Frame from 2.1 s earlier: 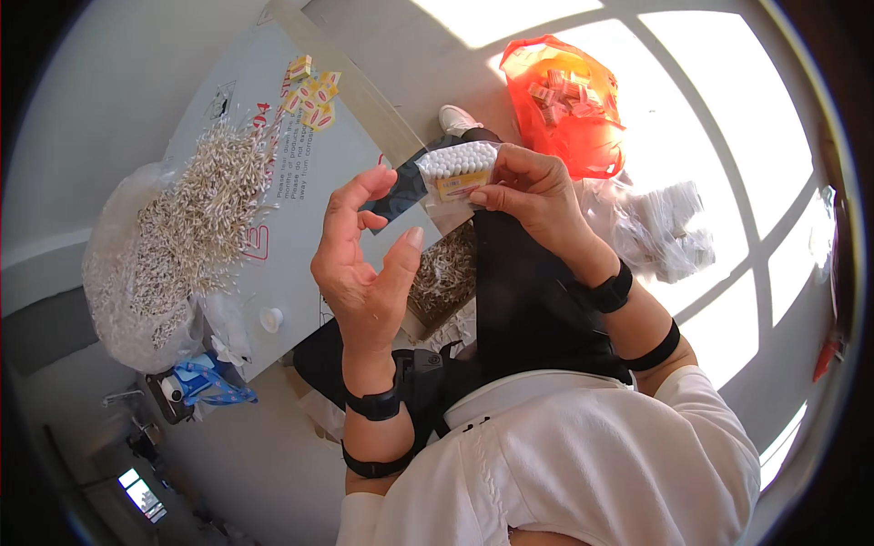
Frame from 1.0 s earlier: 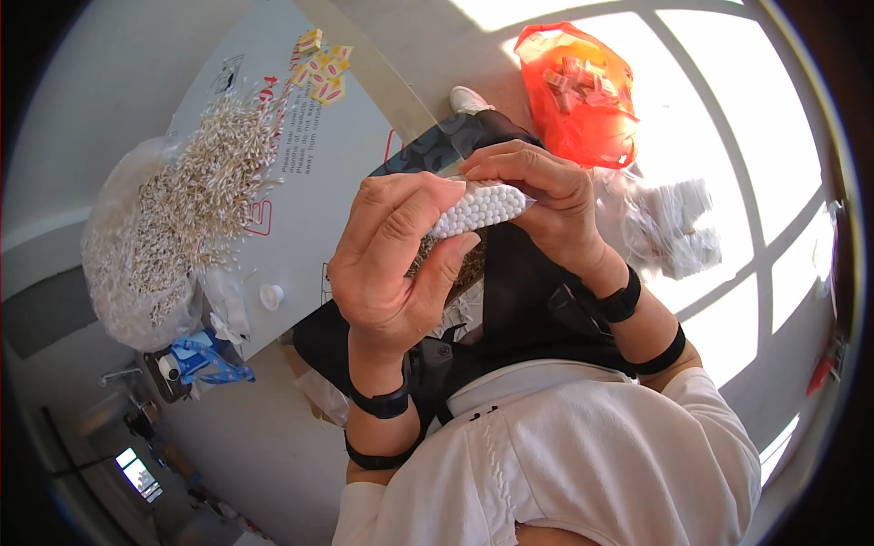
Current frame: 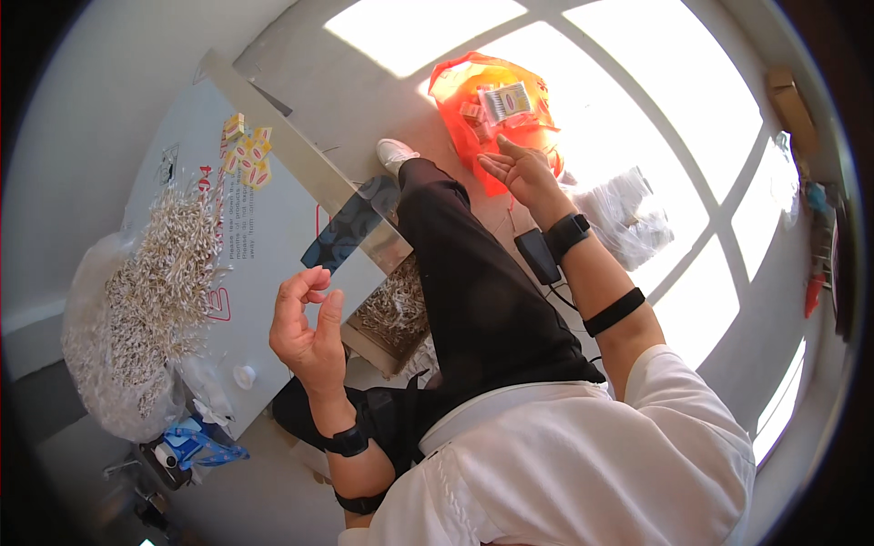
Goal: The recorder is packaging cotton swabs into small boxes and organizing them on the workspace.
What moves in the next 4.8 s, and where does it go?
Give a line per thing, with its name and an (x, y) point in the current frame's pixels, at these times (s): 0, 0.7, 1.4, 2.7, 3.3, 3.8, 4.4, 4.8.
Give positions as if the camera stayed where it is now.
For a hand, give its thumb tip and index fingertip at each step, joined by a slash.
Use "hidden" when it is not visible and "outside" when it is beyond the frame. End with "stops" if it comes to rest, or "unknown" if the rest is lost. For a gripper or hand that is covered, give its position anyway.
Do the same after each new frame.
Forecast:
small empty clear plastic bag: hidden (374, 238) (367, 270) (332, 334) (349, 314) (384, 277) (387, 279) (389, 187)
left hand: (339, 293)/(318, 274) (249, 387)/(250, 389) (252, 368)/(252, 366) (327, 356)/(321, 351) (340, 317)/(342, 325) (387, 280)/(378, 289) (376, 277)/(375, 273) (381, 180)/(376, 161)
right hand: (495, 137)/(486, 143) (385, 247)/(380, 245) (355, 303)/(354, 301) (333, 309)/(331, 321) (354, 264)/(352, 254) (383, 272)/(393, 280) (399, 280)/(407, 276) (407, 184)/(402, 202)

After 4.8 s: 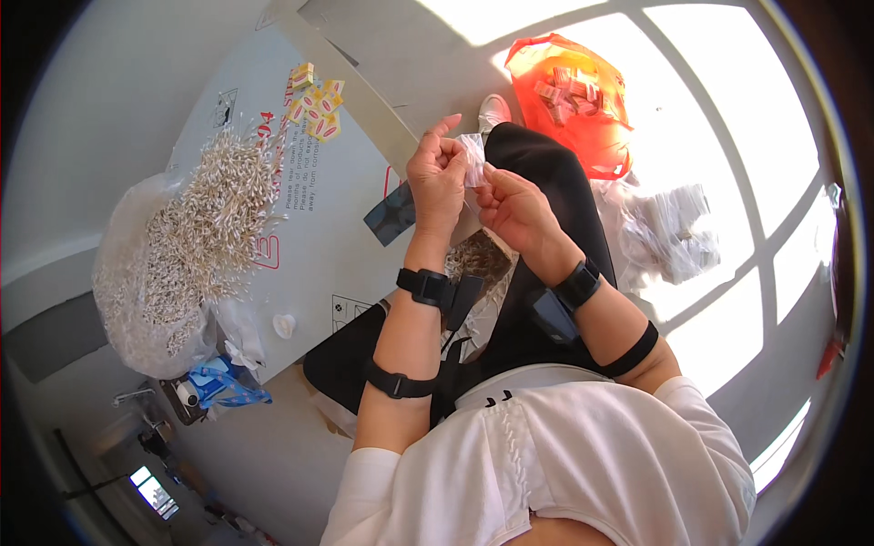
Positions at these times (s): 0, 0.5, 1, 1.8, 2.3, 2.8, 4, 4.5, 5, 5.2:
small empty clear plastic bag: (470, 160) (497, 133) (483, 142) (465, 159) (447, 171) (426, 179) hidden hidden (429, 177) (429, 177)
loose handful of cotton swabs: hidden hidden hidden hidden hidden hidden (275, 184) (292, 184) (331, 191) (345, 198)
left hand: (463, 151)/(461, 132) (468, 127)/(472, 120) (452, 140)/(459, 133) (446, 150)/(451, 144) (423, 170)/(423, 166) (271, 226)/(265, 221) (292, 220)/(252, 203) (293, 212)/(252, 196) (283, 209)/(257, 191) (315, 203)/(300, 179)
right hand: (488, 160)/(480, 176) (489, 141)/(490, 145) (476, 158)/(476, 162) (469, 172)/(471, 176) (447, 202)/(459, 198) (412, 226)/(423, 226) (275, 190)/(280, 168) (291, 168)/(283, 154) (362, 194)/(327, 186) (368, 212)/(330, 186)

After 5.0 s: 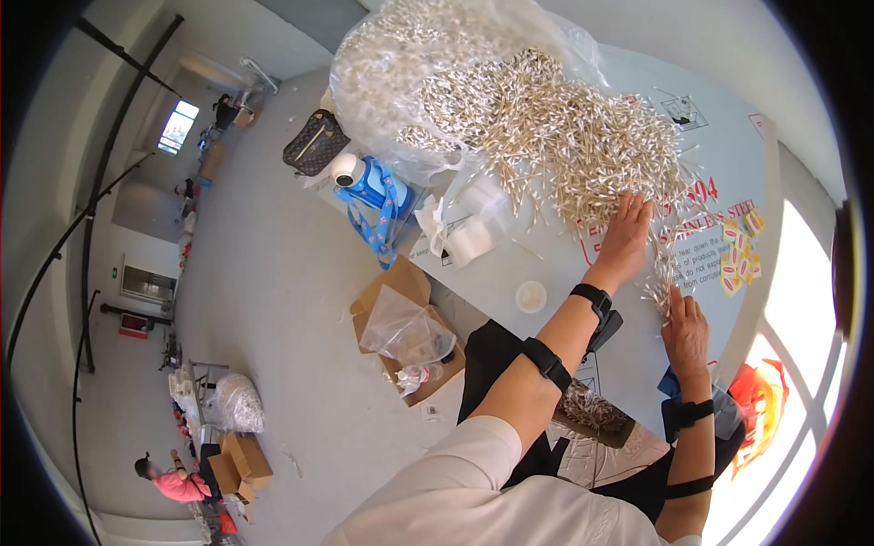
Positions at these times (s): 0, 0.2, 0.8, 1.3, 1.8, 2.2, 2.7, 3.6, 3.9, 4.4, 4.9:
loose handful of cotton swabs: (665, 284) (669, 308) (673, 315) (673, 311) (665, 285) (679, 291) stops
left hand: (637, 237)/(649, 202) (660, 280)/(677, 255) (647, 320)/(668, 290) (647, 311)/(662, 290) (643, 298)/(649, 273) (657, 299)/(665, 277) (644, 306)/(661, 287) (635, 317)/(641, 312) (640, 327)/(644, 326) (640, 302)/(648, 292) (648, 304)/(652, 301)
right hand: (676, 323)/(677, 287) (665, 338)/(684, 298) (656, 350)/(692, 314) (661, 332)/(691, 319) (687, 354)/(689, 349) (676, 337)/(686, 335) (697, 338)/(698, 330) (685, 338)/(691, 337) (664, 360)/(671, 361) (660, 357)/(670, 352) (665, 347)/(672, 346)

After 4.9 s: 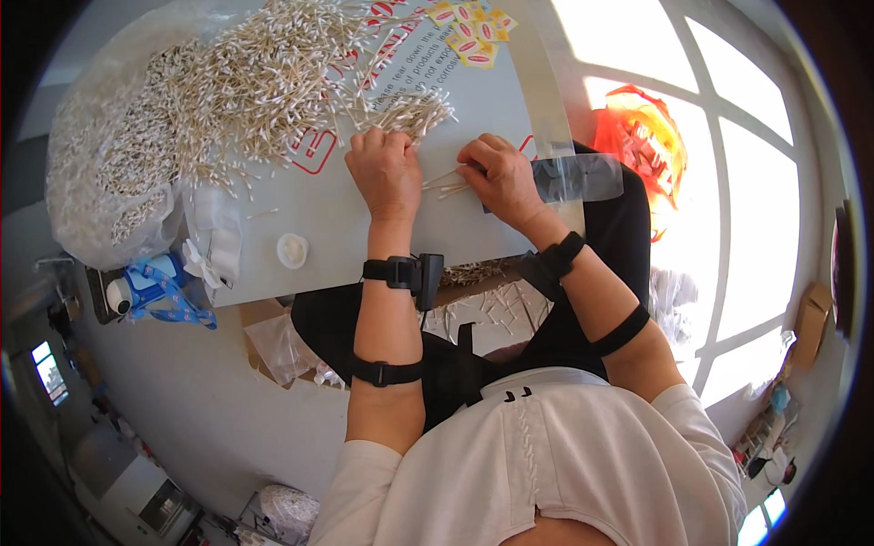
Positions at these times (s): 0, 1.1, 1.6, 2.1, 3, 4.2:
single cotton swab: hidden (418, 147) (461, 238) hidden hidden hidden
left hand: (411, 149)/(409, 144) (415, 161)/(406, 161) (386, 146)/(388, 140) (384, 170)/(379, 162) (420, 164)/(412, 157) (387, 162)/(386, 151)
right hand: (464, 169)/(469, 163) (421, 141)/(426, 150) (456, 256)/(469, 265) (488, 151)/(488, 134) (475, 150)/(483, 141) (489, 152)/(491, 157)

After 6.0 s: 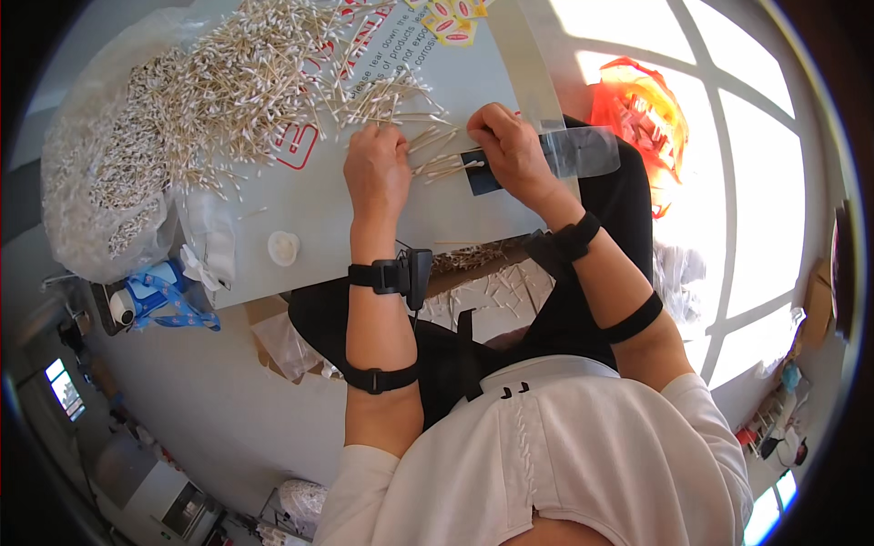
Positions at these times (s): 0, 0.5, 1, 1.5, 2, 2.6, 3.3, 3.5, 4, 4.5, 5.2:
row of aligned cotton swabs: (445, 165) (445, 165) (442, 167) (445, 162) (439, 171) (440, 170) (434, 178) (440, 184) (452, 181) (453, 176) (451, 167)
left hand: (401, 146)/(400, 144) (366, 158)/(366, 152) (407, 139)/(403, 133) (425, 140)/(421, 137) (394, 151)/(395, 145) (418, 176)/(414, 172) (392, 188)/(389, 175) (411, 194)/(409, 182) (415, 185)/(383, 164) (386, 143)/(380, 122) (422, 142)/(421, 138)
right hand: (476, 132)/(479, 131) (470, 249)/(468, 242) (477, 173)/(479, 149) (475, 168)/(480, 160) (477, 173)/(482, 168) (473, 185)/(478, 182) (476, 201)/(477, 197) (477, 204)/(479, 201) (492, 180)/(492, 148) (469, 114)/(462, 88) (469, 143)/(467, 136)

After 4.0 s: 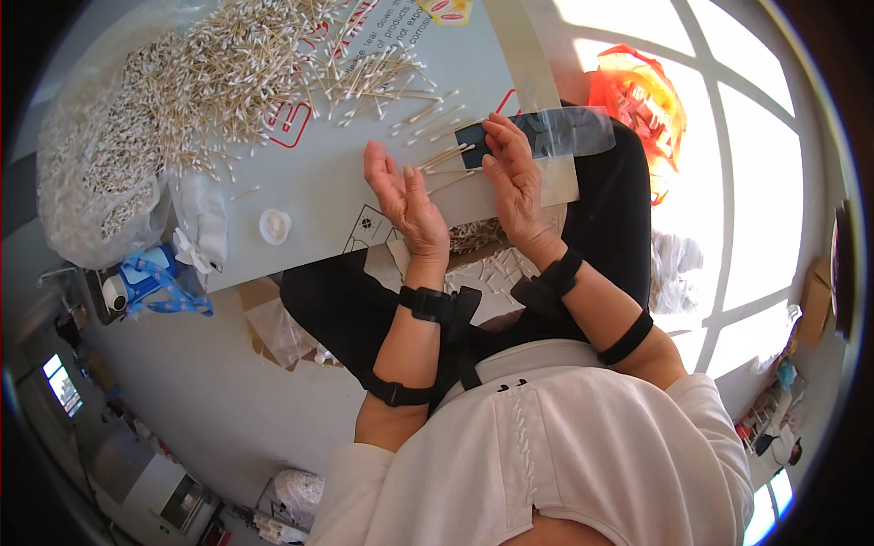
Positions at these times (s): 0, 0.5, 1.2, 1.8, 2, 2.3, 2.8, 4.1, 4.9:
row of aligned cotton swabs: (445, 158) (446, 154) (444, 145) (450, 141) (454, 147) (462, 148) (459, 148) (467, 147) (459, 148)
left hand: (407, 163)/(375, 142) (378, 119)/(373, 100) (416, 121)/(414, 117) (420, 116)/(413, 93) (417, 116)/(413, 93) (464, 169)/(439, 123) (445, 136)/(420, 105) (432, 122)/(428, 98) (407, 132)/(405, 105)
right hand: (486, 158)/(486, 126) (463, 92)/(455, 67) (462, 121)/(460, 115) (465, 104)/(460, 82) (475, 115)/(469, 95) (522, 110)/(509, 94) (489, 114)/(482, 93) stops

